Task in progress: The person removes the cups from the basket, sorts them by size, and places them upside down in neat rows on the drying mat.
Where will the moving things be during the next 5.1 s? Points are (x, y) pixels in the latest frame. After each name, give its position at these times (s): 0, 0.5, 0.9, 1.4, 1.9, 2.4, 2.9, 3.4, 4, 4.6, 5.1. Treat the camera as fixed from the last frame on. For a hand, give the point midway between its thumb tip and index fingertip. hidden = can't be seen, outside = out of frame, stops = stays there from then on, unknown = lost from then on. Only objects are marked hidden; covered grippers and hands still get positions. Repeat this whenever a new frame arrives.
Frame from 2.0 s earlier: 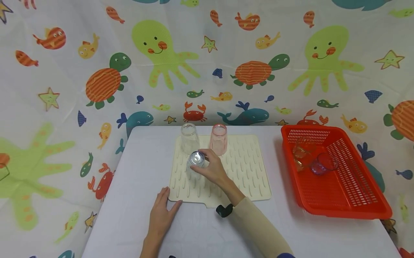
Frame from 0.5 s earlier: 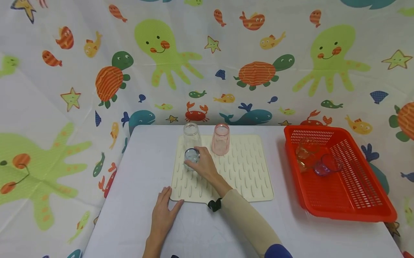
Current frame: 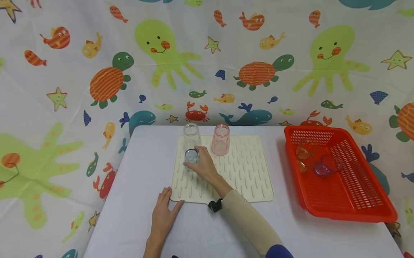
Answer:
right hand: (186, 155) (187, 153) (190, 152) (196, 148) (207, 144) (221, 140) (240, 137) (262, 136) (294, 138) (313, 142) (316, 145)

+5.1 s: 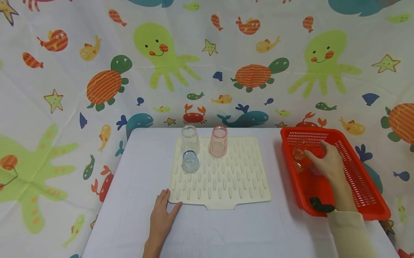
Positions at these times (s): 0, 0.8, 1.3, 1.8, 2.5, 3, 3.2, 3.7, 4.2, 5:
small pale green glass: (303, 163) (303, 163) (306, 160) (306, 161) (306, 158) (309, 153) (309, 151) (306, 148) (293, 150) (268, 161)
right hand: (312, 146) (305, 153) (301, 157) (300, 160) (302, 157) (306, 152) (307, 150) (302, 148) (289, 149) (264, 164)

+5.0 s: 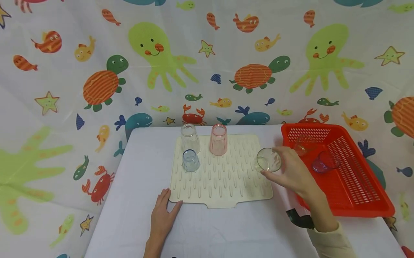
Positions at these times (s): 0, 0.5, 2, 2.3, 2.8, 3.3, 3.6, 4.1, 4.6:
small pale green glass: (268, 161) (259, 168) (237, 186) (233, 191) (227, 196) (224, 200) stops
left hand: (171, 197) (171, 197) (202, 199) (210, 200) (216, 202) (218, 204) (218, 206) (220, 208) (219, 205)
right hand: (264, 162) (255, 170) (232, 188) (227, 193) (221, 199) (217, 204) (217, 206) (217, 209) (219, 206)

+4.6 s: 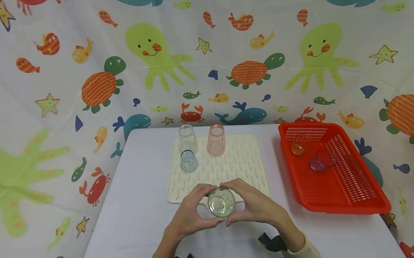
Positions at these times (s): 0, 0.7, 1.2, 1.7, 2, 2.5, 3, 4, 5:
small pale green glass: (221, 202) (220, 199) (219, 200) (217, 199) (219, 198) (221, 196) (222, 192) (224, 175) (221, 163)
left hand: (217, 205) (215, 201) (215, 201) (208, 202) (205, 203) (200, 204) (192, 204) (169, 198) (168, 196)
right hand: (217, 206) (213, 206) (212, 205) (219, 204) (221, 201) (223, 197) (223, 190) (221, 171) (217, 159)

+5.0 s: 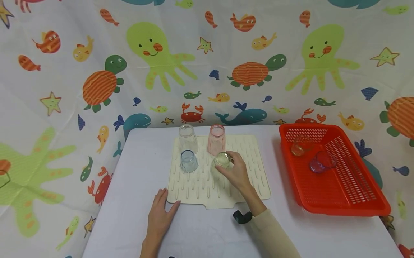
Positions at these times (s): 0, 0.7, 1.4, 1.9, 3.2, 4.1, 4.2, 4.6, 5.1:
right hand: (217, 160) (214, 157) (213, 157) (213, 157) (223, 146) (243, 136) (247, 134) (265, 129) (287, 127)

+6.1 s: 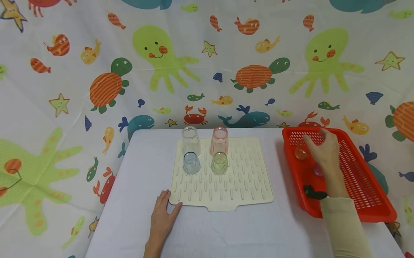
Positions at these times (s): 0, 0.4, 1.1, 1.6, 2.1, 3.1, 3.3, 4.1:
faint amber transparent glass: (303, 150) (303, 150) (305, 149) (305, 149) (305, 149) (307, 146) (307, 144) (309, 132)
right hand: (312, 132) (310, 136) (306, 144) (306, 148) (306, 148) (307, 141) (307, 141) (309, 129)

